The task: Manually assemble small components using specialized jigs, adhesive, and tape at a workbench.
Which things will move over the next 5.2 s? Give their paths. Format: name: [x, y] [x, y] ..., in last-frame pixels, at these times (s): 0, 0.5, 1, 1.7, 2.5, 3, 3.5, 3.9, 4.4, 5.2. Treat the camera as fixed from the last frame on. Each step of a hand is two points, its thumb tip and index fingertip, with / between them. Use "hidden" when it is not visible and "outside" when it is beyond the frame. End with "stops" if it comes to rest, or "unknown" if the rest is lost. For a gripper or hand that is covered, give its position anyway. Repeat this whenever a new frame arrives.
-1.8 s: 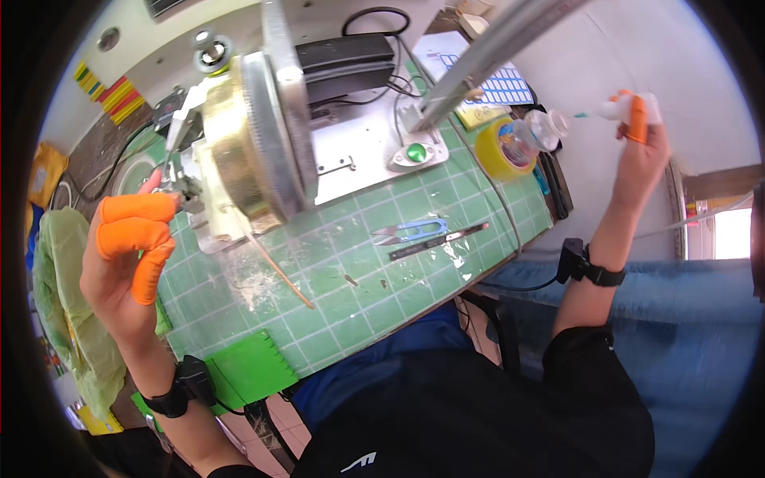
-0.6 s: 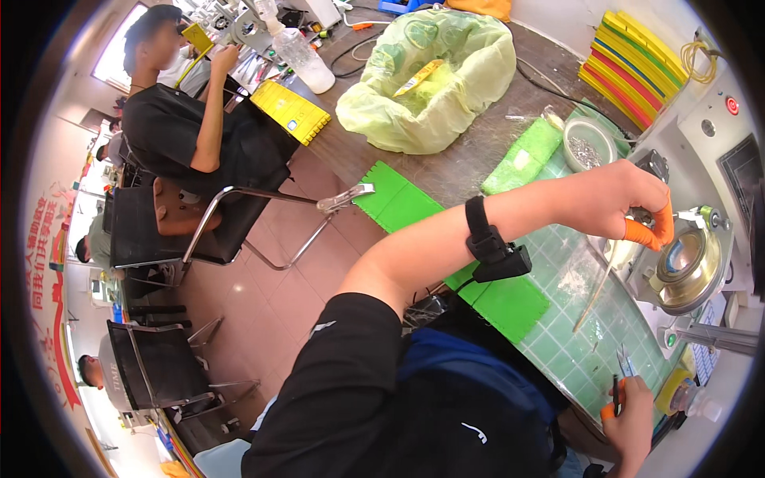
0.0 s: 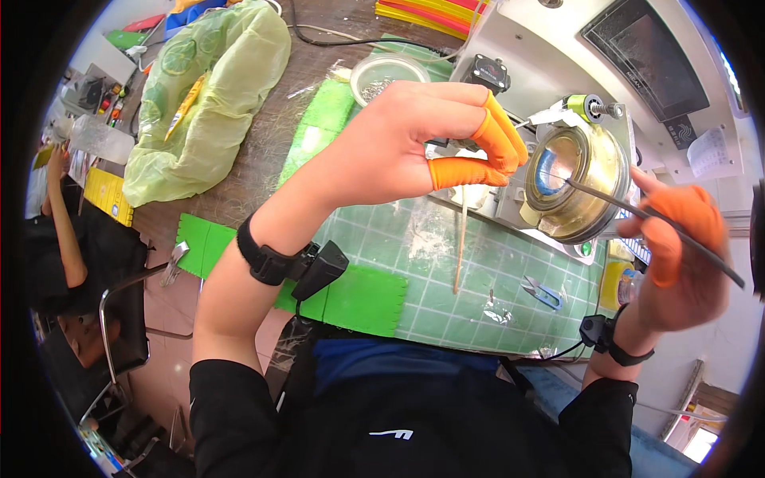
black tweezers: [657, 220] [612, 204] [620, 212] [544, 310] stops
tiny metal component with clear thread: hidden hidden hidden hidden hidden hidden [395, 436] [397, 433] [403, 437] [413, 425]
left hand: [492, 184]/[497, 166] [492, 184]/[497, 163] [494, 182]/[501, 163] [543, 186]/[540, 185] [80, 334]/[75, 327] [157, 356]/[129, 355] [386, 442]/[373, 427] [389, 429]/[371, 423] [373, 425]/[365, 442] [374, 418]/[377, 432]
right hand: [653, 227]/[655, 190] [587, 210]/[610, 172] [582, 208]/[609, 176] [614, 249]/[633, 241] [666, 246]/[680, 241] [499, 444]/[503, 352] [431, 472]/[439, 414] [387, 427]/[408, 420] [379, 450]/[404, 413] [392, 450]/[416, 408]

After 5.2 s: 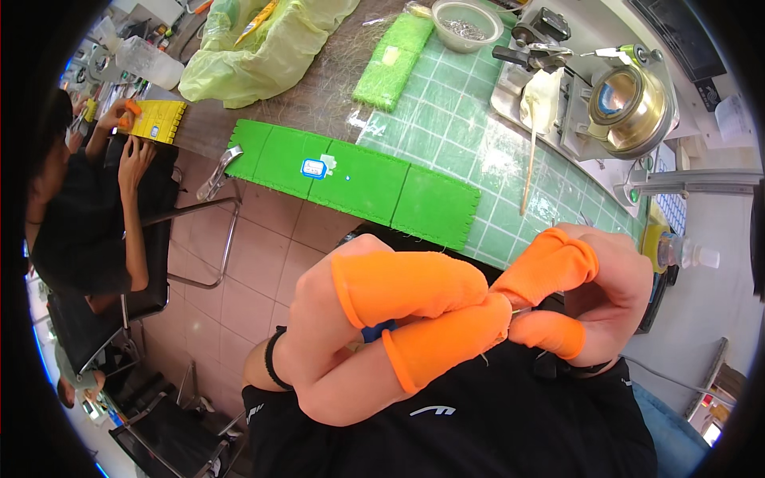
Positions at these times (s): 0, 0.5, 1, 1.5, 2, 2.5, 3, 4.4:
tiny metal component with clear thread: [516, 312] [543, 279] [514, 264] [509, 278] [503, 323] [492, 350] [490, 349] [434, 245]
left hand: [458, 319]/[483, 315] [359, 74]/[362, 45] [370, 75]/[370, 41] [187, 255]/[146, 154] [476, 358]/[478, 319] [477, 357]/[472, 329] [467, 359]/[465, 331] [414, 255]/[428, 240]
right hand: [492, 347]/[518, 292] [543, 282]/[556, 267] [513, 272]/[537, 268] [508, 286]/[528, 278] [504, 339]/[507, 333] [492, 364]/[494, 339] [482, 355]/[494, 328] [462, 251]/[457, 198]

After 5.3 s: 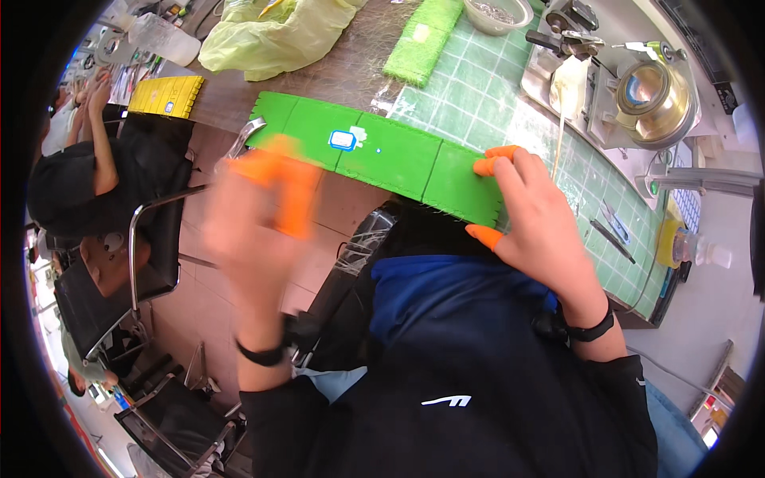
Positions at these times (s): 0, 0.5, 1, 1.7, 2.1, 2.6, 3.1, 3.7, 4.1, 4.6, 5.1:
long green foam board: [385, 154] [384, 146] [437, 194] [448, 151] [344, 122] [189, 167] hidden hidden [697, 76] [672, 67] [667, 59]
left hand: [296, 173]/[281, 156] [222, 171]/[237, 178] [198, 176]/[196, 165] [61, 250]/[84, 138] [85, 220]/[113, 138] [67, 251]/[83, 172] [96, 400]/[40, 226] [335, 243]/[367, 270] [394, 224]/[407, 256] [437, 225]/[446, 258] [441, 226]/[451, 259]
right hand: [483, 226]/[487, 174] [501, 213]/[521, 154] [667, 315]/[689, 204] [653, 278]/[687, 145] [612, 180]/[598, 63] [676, 154]/[561, 68] [702, 144]/[679, 66] unknown

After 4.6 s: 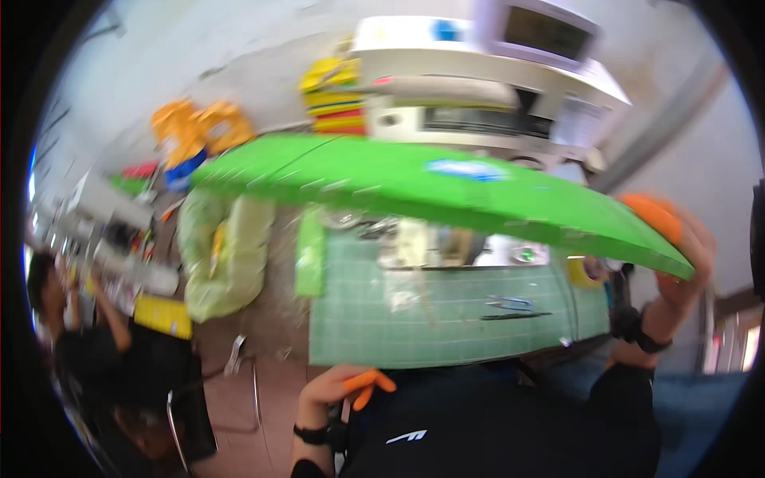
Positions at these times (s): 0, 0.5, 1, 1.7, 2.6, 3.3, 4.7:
long green foam board: [448, 191] [472, 148] [484, 146] [504, 129] [545, 113] hidden hidden
left hand: [370, 373]/[389, 388] [370, 374]/[390, 388] [372, 373]/[393, 387] [372, 372]/[394, 386] [349, 386]/[368, 384] [283, 388]/[290, 384] [215, 410]/[249, 412]
right hand: [636, 255]/[639, 205] [646, 221]/[652, 187] [654, 222]/[657, 186] [661, 204]/[661, 173] [695, 220]/[690, 187] unknown

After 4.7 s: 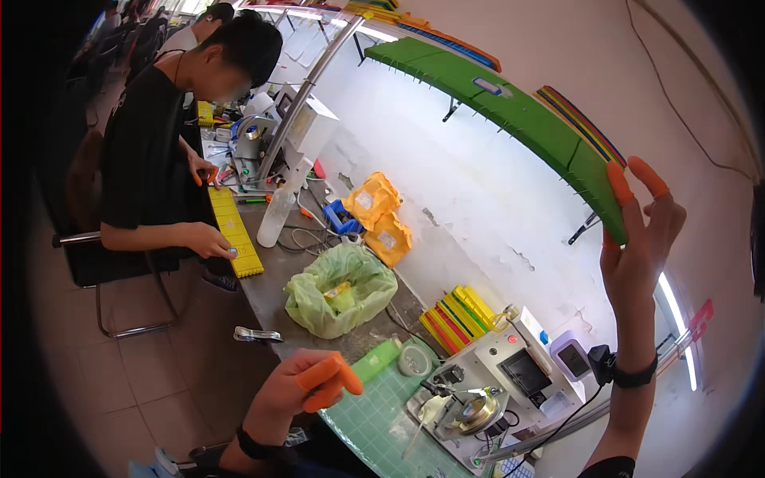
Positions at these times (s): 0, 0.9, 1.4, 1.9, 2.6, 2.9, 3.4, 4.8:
long green foam board: [508, 110] [521, 62] [488, 19] [463, 32] [452, 32] [469, 38] [457, 35] [454, 34]
left hand: [332, 362]/[356, 389] [299, 379]/[321, 403] [282, 374]/[301, 409] [251, 333]/[272, 366] [260, 329]/[280, 360] [261, 324]/[280, 354] [267, 324]/[285, 353] [272, 304]/[294, 331]
right hand: [616, 218]/[617, 177] [599, 139]/[603, 126] [543, 44]/[547, 37] [510, 43]/[514, 34] [498, 48]/[504, 52] [512, 56]/[521, 58] [502, 50]/[511, 58] [491, 54]/[513, 55]

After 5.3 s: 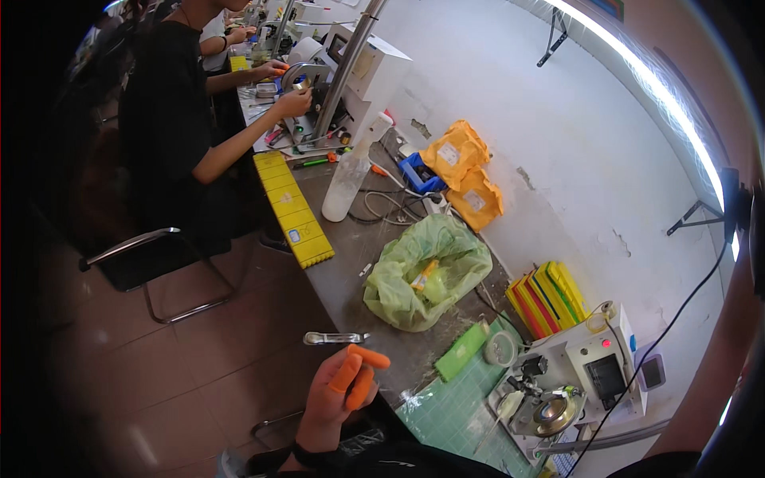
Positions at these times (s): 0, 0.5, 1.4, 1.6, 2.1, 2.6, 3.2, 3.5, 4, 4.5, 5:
left hand: [348, 354]/[383, 361] [398, 353]/[403, 348] [373, 230]/[356, 229] [327, 250]/[318, 228] [404, 92]/[376, 76] [446, 67]/[408, 71] [477, 104]/[464, 115] [498, 107]/[489, 118] [538, 121]/[543, 131] [447, 117]/[425, 114] [350, 289]/[353, 243]

